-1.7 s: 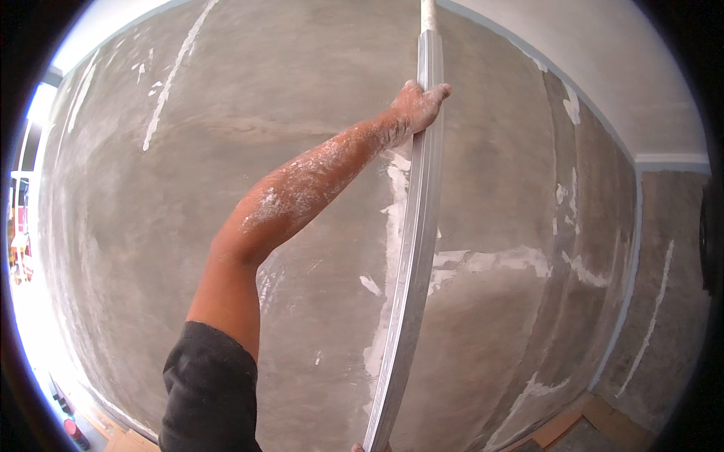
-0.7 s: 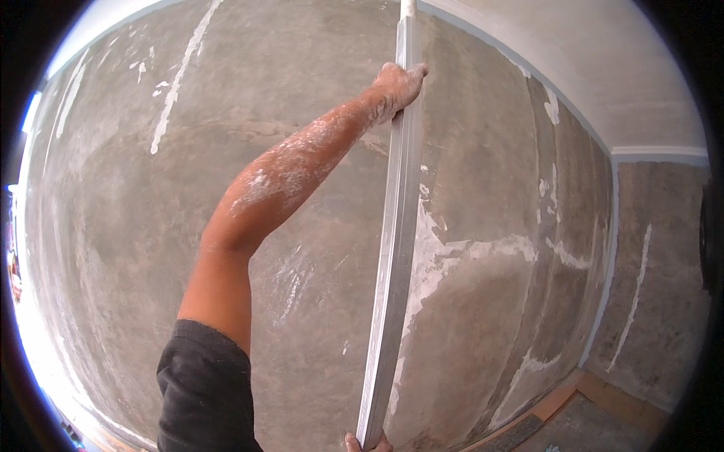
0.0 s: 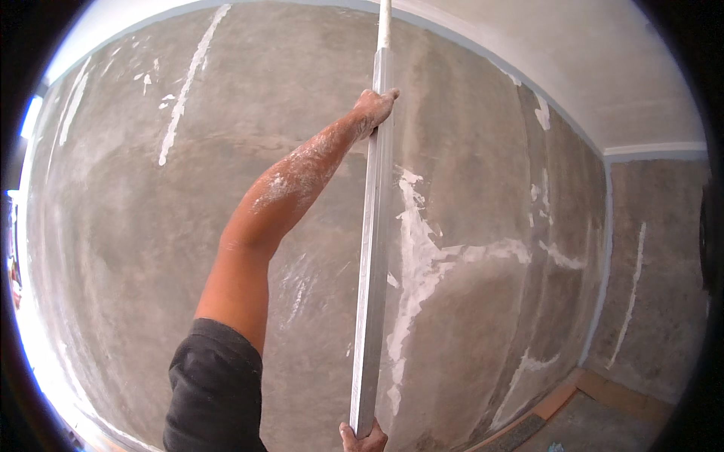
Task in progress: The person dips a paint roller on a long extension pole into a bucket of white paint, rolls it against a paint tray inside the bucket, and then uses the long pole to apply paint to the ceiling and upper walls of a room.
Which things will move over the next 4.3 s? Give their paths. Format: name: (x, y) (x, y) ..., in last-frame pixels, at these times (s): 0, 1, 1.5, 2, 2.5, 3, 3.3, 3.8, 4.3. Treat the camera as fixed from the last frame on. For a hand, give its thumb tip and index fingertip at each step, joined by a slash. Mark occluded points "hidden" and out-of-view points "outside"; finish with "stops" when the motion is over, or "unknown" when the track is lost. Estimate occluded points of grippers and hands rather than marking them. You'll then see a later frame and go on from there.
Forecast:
paint roller on long extension pole: (380, 147) (399, 98) (341, 96) (390, 110) hidden hidden hidden hidden hidden
left hand: (397, 94)/(379, 107) (422, 36)/(395, 59) (367, 141)/(337, 140) (438, 275)/(364, 239) unknown
right hand: (342, 425)/(356, 413) outside outside (462, 207)/(511, 147) unknown

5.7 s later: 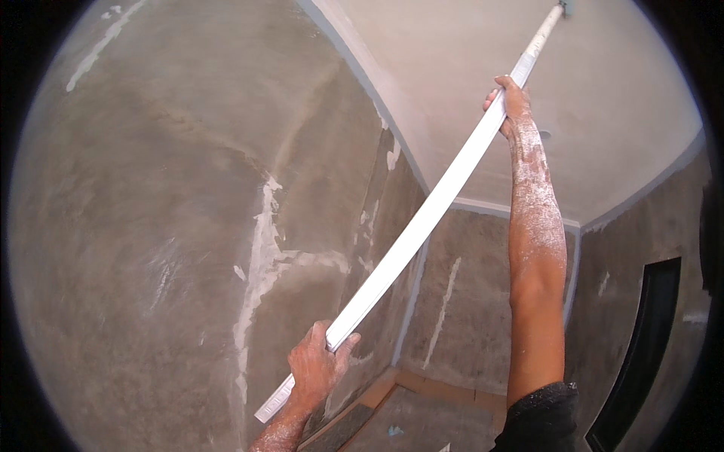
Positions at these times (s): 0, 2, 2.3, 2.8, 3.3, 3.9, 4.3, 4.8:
paint roller on long extension pole: (492, 122) outside outside outside (565, 449) (565, 429) (558, 428) (572, 411)
left hand: (355, 340)/(331, 334) (599, 355)/(576, 335) (607, 384)/(601, 395) (543, 433)/(541, 441) (505, 446)/(506, 451) outside outside outside
right hand: (494, 81)/(506, 82) outside outside outside outside/(574, 439) (577, 420)/(581, 404) (586, 401)/(581, 394) (584, 385)/(595, 374)

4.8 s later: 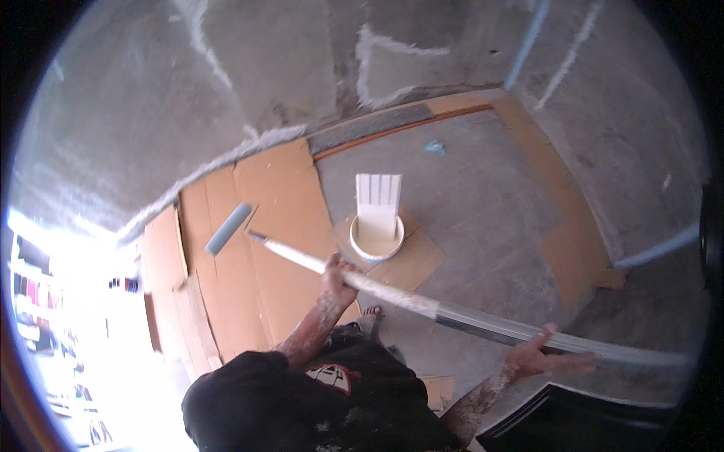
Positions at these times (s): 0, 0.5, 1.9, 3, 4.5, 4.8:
paint roller on long extension pole: (464, 320) (476, 303) (344, 141) (249, 315) stops
white paint bucket: (377, 236) (377, 236) (377, 236) (377, 236) (336, 249) (329, 245)
white ribbed paint tray: (378, 203) (378, 203) (378, 203) (378, 203) (365, 243) (367, 246)
left hand: (337, 253)/(341, 260) (349, 245)/(353, 256) (338, 193)/(356, 195) (278, 263)/(273, 267) (275, 286)/(276, 292) (267, 280)/(270, 286)
right hand: (556, 321)/(594, 349) (660, 313)/(679, 290) unknown

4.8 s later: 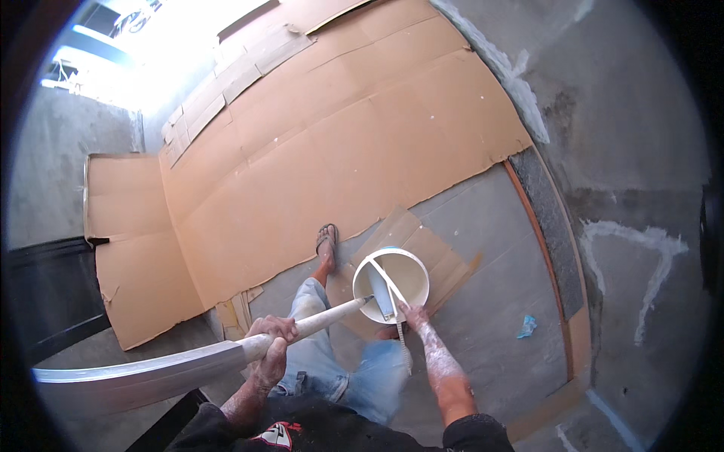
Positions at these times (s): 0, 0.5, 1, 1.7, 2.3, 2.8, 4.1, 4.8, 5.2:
paint roller on long extension pole: (221, 358) (138, 314) (99, 184) (157, 98) (149, 97) (115, 87) (74, 95) (68, 93) (58, 96)
white paint bucket: (390, 287) (385, 269) (350, 173) (336, 138) (343, 139) stops
white ribbed paint tray: (400, 322) (389, 288) (346, 182) (329, 129) (343, 107) (349, 124) (328, 109) (326, 114) (341, 125)
left hand: (282, 343)/(279, 338) (184, 291)/(189, 292) (129, 139)/(142, 149) (196, 68)/(203, 83) (194, 62)/(200, 81) (164, 50)/(173, 68) (109, 71)/(130, 84) (98, 75)/(120, 88) (87, 79)/(112, 92)
right hand: (401, 300)/(406, 309) (387, 273)/(400, 279) (357, 171)/(356, 184) (352, 120)/(350, 138) (354, 107)/(363, 109) (364, 132)/(376, 138) (345, 106)/(341, 100) (342, 108)/(333, 101) (350, 122)/(356, 120)

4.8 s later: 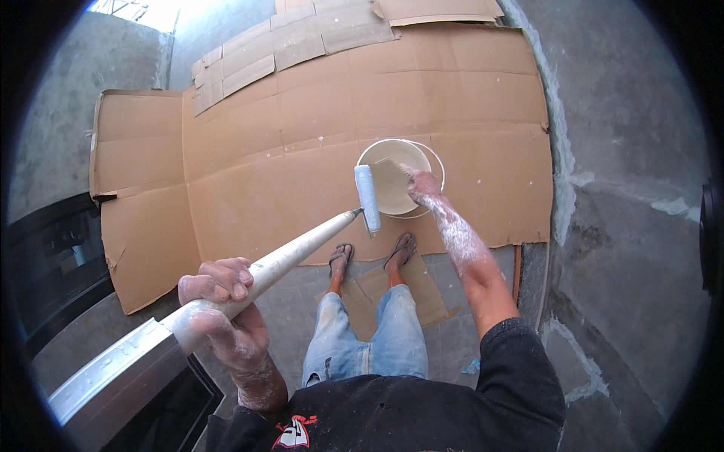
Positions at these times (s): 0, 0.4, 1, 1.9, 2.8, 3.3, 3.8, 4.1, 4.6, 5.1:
paint roller on long extension pole: (147, 356) (139, 375) (133, 379) (340, 162) (482, 304) (579, 273) (483, 309) (462, 306) (452, 310) (450, 317)
white ribbed paint tray: (396, 183) (404, 192) (412, 206) (405, 220) stops
left hand: (197, 333)/(222, 297) (190, 355)/(215, 312) (181, 364)/(203, 315) (409, 215)/(380, 217) (466, 240)/(478, 207) (446, 216)/(455, 187) (450, 252)/(450, 229) (452, 243)/(454, 232) (447, 253)/(451, 242) (445, 261)/(452, 250)
right hand: (413, 183)/(406, 165) (413, 192)/(418, 188) (423, 215)/(431, 218) (560, 235)/(576, 205) outside (544, 328)/(523, 318) (508, 420)/(525, 408) outside/(515, 444) outside outside

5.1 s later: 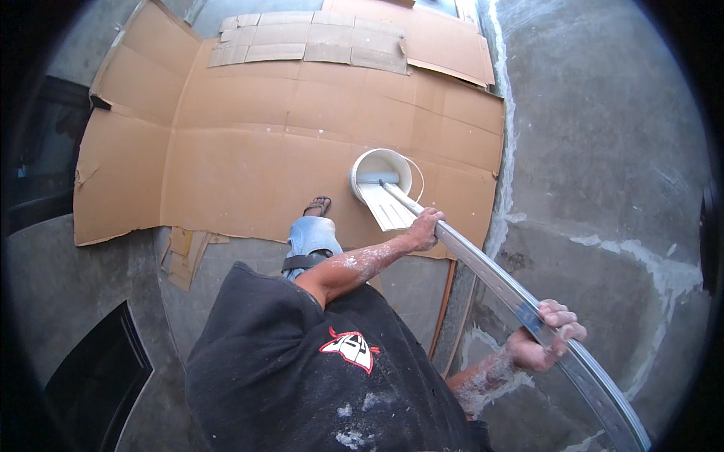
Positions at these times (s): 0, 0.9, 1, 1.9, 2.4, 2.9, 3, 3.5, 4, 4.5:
paint roller on long extension pole: (464, 250) (469, 238) (458, 232) (502, 259) (511, 239) (477, 187) (491, 188) (464, 175) (464, 186) (447, 183)
left hand: (434, 232)/(442, 223) (441, 228)/(447, 216) (432, 222)/(438, 211) (469, 249)/(477, 234) (481, 237)/(486, 221) (458, 194)/(458, 182) (468, 199)/(468, 185) (444, 190)/(445, 179) (441, 201)/(445, 189) (425, 195)/(429, 185)
right hand: (565, 334)/(561, 332) (589, 318)/(588, 314) (564, 301)/(563, 298) (655, 366)/(645, 359) (685, 333)/(669, 329) (622, 217)/(614, 200) (667, 226)/(653, 210) (614, 174)/(612, 181) (622, 201)/(616, 202) (561, 188)/(562, 192)

